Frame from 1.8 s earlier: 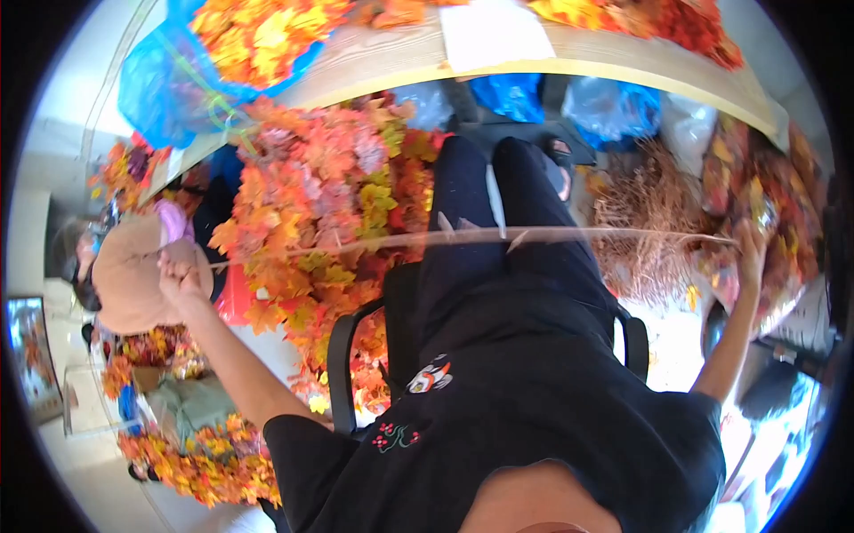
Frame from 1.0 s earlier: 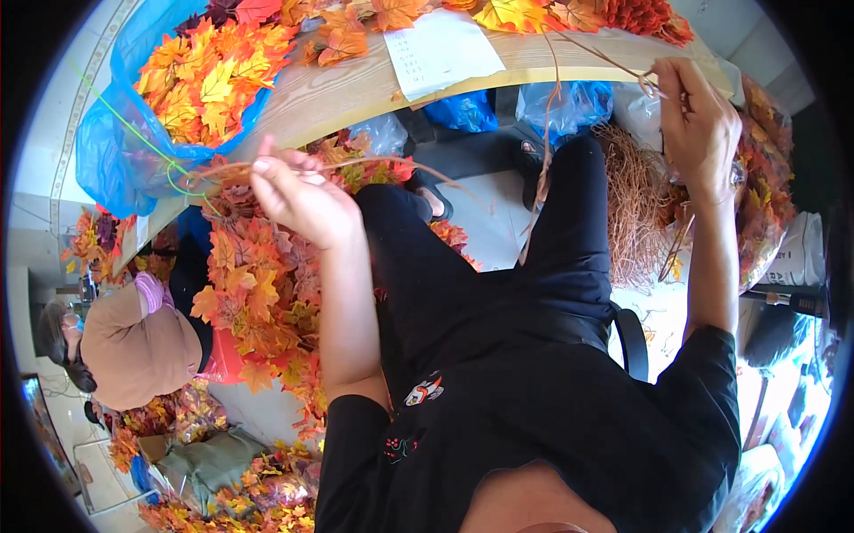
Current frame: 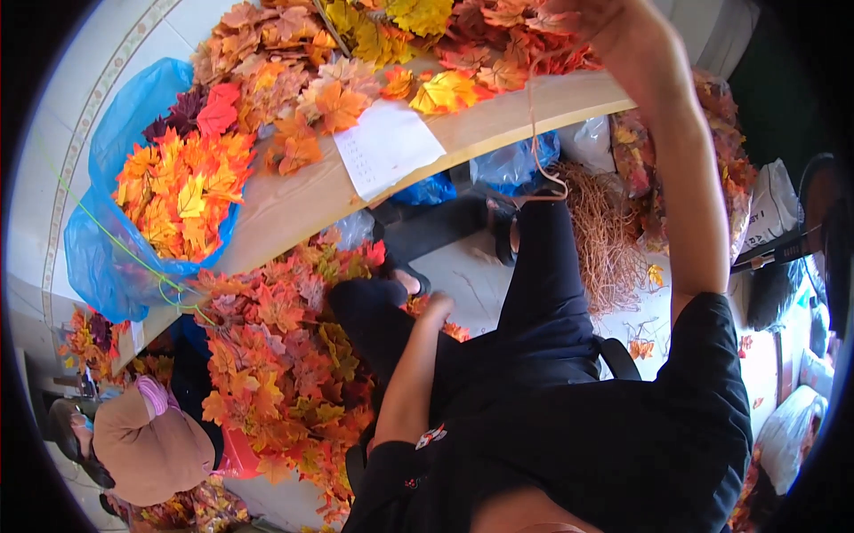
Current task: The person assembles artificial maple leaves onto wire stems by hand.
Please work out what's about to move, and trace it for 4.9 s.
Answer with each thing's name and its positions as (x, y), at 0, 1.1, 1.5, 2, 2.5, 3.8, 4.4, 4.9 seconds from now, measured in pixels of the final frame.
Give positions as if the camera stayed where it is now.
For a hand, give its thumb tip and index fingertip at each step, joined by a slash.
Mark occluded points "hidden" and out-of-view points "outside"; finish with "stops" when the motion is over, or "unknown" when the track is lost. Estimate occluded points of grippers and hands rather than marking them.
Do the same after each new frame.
brown branched wire stem: (558, 195) (392, 249) (393, 208) (361, 206) (352, 209) (354, 215) (341, 229) (331, 231)
red-orange maple leaf sprig: hidden hidden (497, 75) (379, 138) (363, 200) (304, 152) (303, 160) (280, 164)
yellow-green maple leaf sprig: hidden hidden hidden hidden hidden hidden (376, 14) (332, 194)
left hand: (448, 295)/(451, 295) (375, 179)/(391, 171) (356, 152)/(363, 155) (322, 152)/(327, 154) (325, 160)/(333, 163) (301, 186)/(311, 186) (295, 195)/(305, 190) (281, 192)/(291, 184)
right hand: outside (447, 69)/(445, 69) (501, 60)/(507, 58) (408, 101)/(403, 94) (351, 172)/(348, 166) (343, 62)/(341, 60) outside (335, 174)/(327, 166)

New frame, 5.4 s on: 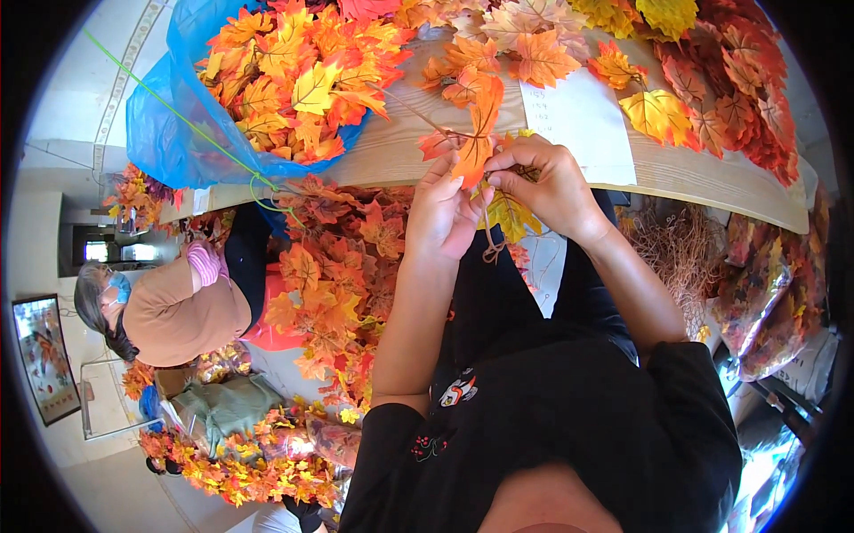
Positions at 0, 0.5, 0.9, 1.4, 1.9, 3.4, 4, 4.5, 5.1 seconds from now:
brown branched wire stem: (488, 236) (491, 233) (483, 231) (479, 238) (467, 232) (478, 221) (488, 223) (468, 229) (505, 308)
red-orange maple leaf sprig: (470, 133) (492, 148) (473, 163) (412, 126) (402, 125) (430, 109) (458, 113) (413, 133) (456, 152)
yellow-green maple leaf sprig: (511, 211) (506, 225) (502, 224) (473, 186) (466, 167) (451, 137) (472, 151) (471, 143) (498, 170)
orange maple leaf sprig: (542, 59) (542, 59) (542, 59) (537, 64) (532, 68) (495, 153) (512, 156) (495, 152) (487, 205)
left hand: (460, 158)/(471, 140) (473, 167)/(482, 155) (471, 176)/(475, 161) (418, 180)/(435, 187) (417, 175)/(430, 165) (465, 155)/(467, 156) (477, 166)/(479, 165) (454, 175)/(468, 162) (484, 242)/(486, 234)
right hand: (497, 181)/(492, 168) (492, 182)/(489, 179) (485, 177)/(484, 175) (506, 45)/(511, 40) (517, 51)/(522, 49) (491, 179)/(488, 168) (491, 181)/(494, 171) (487, 161)/(492, 153) (543, 99)/(539, 93)

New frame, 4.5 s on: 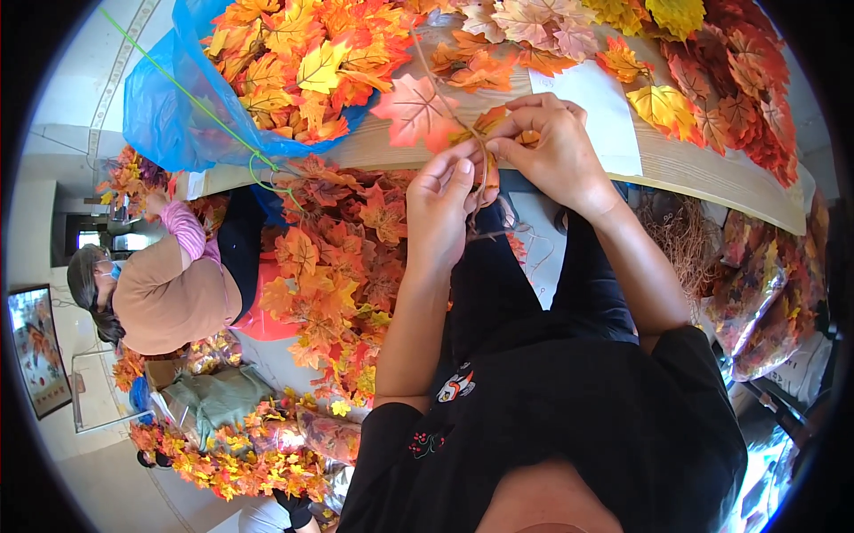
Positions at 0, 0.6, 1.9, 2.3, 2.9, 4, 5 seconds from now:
brown branched wire stem: (476, 213) (513, 294) (529, 298) (541, 283) (553, 264) (528, 269) (521, 287)
red-orange maple leaf sprig: (424, 113) (468, 135) hidden hidden hidden hidden hidden
yellow-green maple leaf sprig: (483, 127) (509, 154) (502, 231) (542, 217) (548, 210) (550, 218) (528, 189)
orange maple leaf sprig: (507, 136) (509, 187) hidden hidden hidden hidden hidden
rust-red maple leaf sprig: hidden hidden (749, 131) (551, 287) (554, 274) (536, 291) (536, 256)
left hand: (464, 157)/(478, 146) (494, 226)/(495, 218) (502, 249)/(510, 244) (538, 228)/(545, 230) (546, 231)/(552, 234) (526, 241)/(536, 239) (514, 241)/(524, 236)
right hand: (499, 145)/(503, 137) (559, 84)/(554, 79) (727, 100)/(729, 86) (574, 259)/(571, 252) (561, 247)/(561, 235) (538, 248)/(537, 244) (657, 61)/(665, 61)

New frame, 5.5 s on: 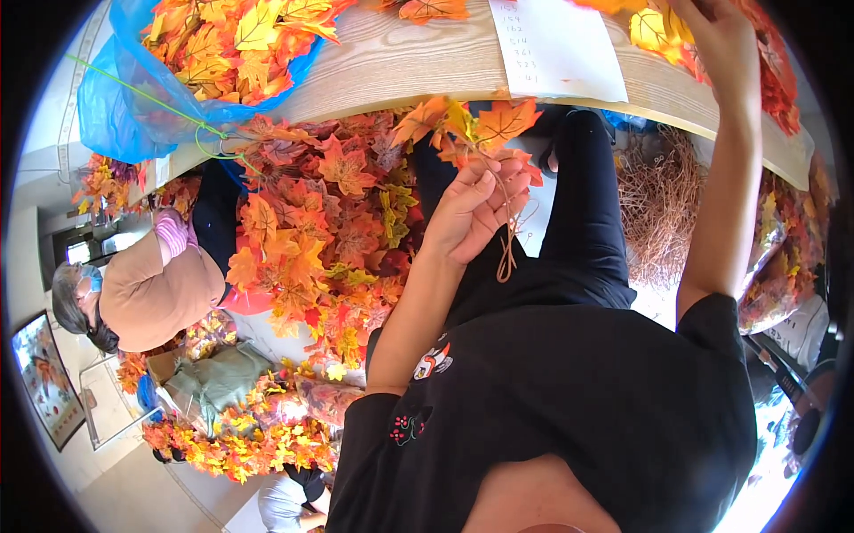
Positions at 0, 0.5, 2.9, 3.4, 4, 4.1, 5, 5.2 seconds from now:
brown branched wire stem: (508, 233) (511, 226) (528, 229) (503, 215) (488, 214) (488, 214) (485, 213) (496, 211)
yellow-green maple leaf sprig: (460, 123) (451, 124) (480, 115) hidden hidden hidden hidden hidden
yellow red-tipped maple leaf sprig: (627, 7) (526, 217) (578, 135) (522, 115) (454, 162) (454, 162) (450, 151) (461, 160)
pale peach maple leaf sprig: hidden hidden hidden hidden outside outside (509, 197) (505, 195)
left hand: (489, 172)/(498, 165) (499, 163)/(495, 171) (519, 186)/(524, 183) (503, 184)/(512, 184) (468, 168)/(482, 166) (465, 165)/(476, 164) (467, 155)/(469, 149) (474, 158)/(476, 157)
right hand: outside (541, 190)/(541, 185) (528, 150)/(527, 142) (458, 161)/(458, 150) outside outside (526, 165)/(524, 161) (508, 180)/(500, 169)

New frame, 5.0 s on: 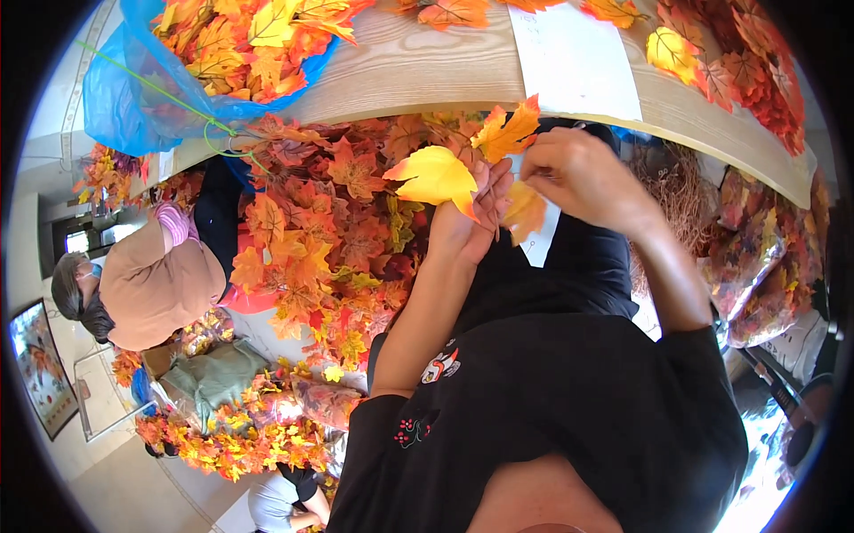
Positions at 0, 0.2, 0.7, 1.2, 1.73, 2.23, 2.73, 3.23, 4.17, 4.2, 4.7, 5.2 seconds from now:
brown branched wire stem: (496, 224) (508, 222) (510, 224) (515, 227) (522, 227) (504, 261) (532, 256) (530, 241) (523, 225) (522, 226) (529, 233) (529, 234)
yellow red-tipped maple leaf sprig: (464, 160) (475, 169) (480, 163) (484, 179) (495, 131) (522, 132) (554, 170) (537, 144) (506, 139) (506, 139) (516, 143) (513, 144)
pale peach maple leaf sprig: (523, 209) (517, 207) (517, 209) (520, 217) (526, 199) (521, 193) (540, 213) (537, 186) hidden hidden hidden hidden
rust-red maple leaf sprig: hidden hidden hidden hidden hidden (727, 84) (727, 84) (729, 71) (530, 191) (529, 191) (524, 210) (521, 216)
left hand: (482, 165)/(483, 158) (488, 168)/(490, 167) (495, 169)/(492, 165) (501, 178)/(497, 171) (521, 221)/(516, 194) (488, 199)/(504, 188) (492, 186)/(506, 191) (488, 173)/(503, 171) (505, 161)/(517, 165) (505, 160)/(516, 165) (515, 165)/(525, 171) (513, 167)/(524, 172)
right hand: (541, 179)/(539, 175) (521, 192)/(514, 181) (518, 189)/(517, 176) (518, 186)/(523, 178) (526, 149)/(530, 144) (546, 159)/(544, 150) (632, 118)/(629, 110) (727, 41)/(731, 37) (535, 193)/(536, 187) stops

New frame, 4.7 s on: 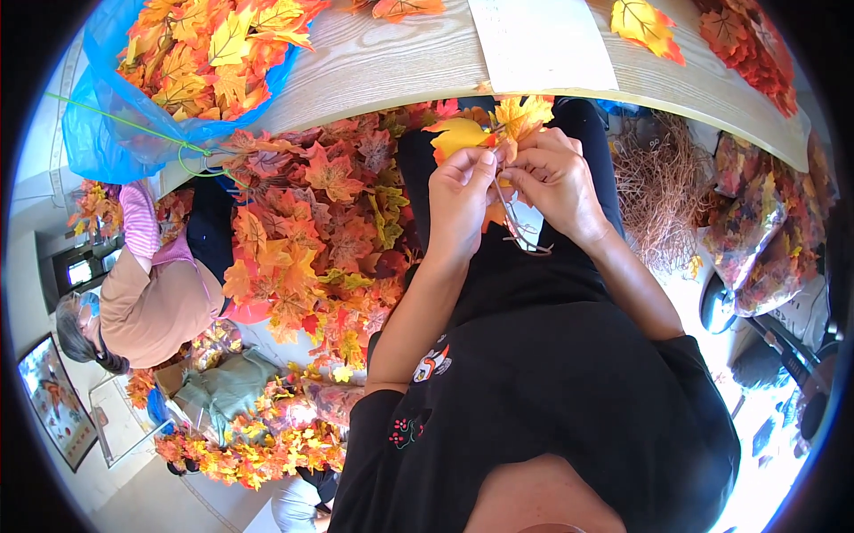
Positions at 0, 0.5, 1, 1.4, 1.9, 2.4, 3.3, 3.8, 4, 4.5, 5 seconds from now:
brown branched wire stem: (510, 220) (510, 221) (510, 222) (506, 228) (507, 234) (503, 215) (483, 205) (497, 224) (497, 227) (496, 227) (483, 237)
rust-red maple leaf sprig: (499, 197) (496, 204) (501, 208) (500, 217) (486, 157) (494, 131) (454, 115) (499, 126) (502, 126) (508, 127) (521, 116)
burgundy and red leaf sprig: hidden hidden hidden hidden hidden hidden (453, 57) (526, 184) (523, 184) (494, 208) (519, 194)
left hand: (487, 151)/(499, 155) (486, 153)/(498, 157) (495, 160)/(506, 150) (494, 165)/(503, 155) (507, 186)/(502, 180) (476, 159)/(482, 161) (444, 147)/(454, 143) (469, 161)/(483, 159) (470, 165)/(484, 162) (480, 170)/(492, 167) (475, 183)/(488, 195)
right hand: (512, 175)/(513, 168) (511, 176)/(510, 170) (506, 172)/(506, 168) (504, 170)/(500, 166) (510, 150)/(516, 147) outside (485, 30)/(490, 24) (505, 181)/(502, 175) (502, 182)/(499, 176) (495, 183)/(495, 178) (497, 166)/(498, 157)

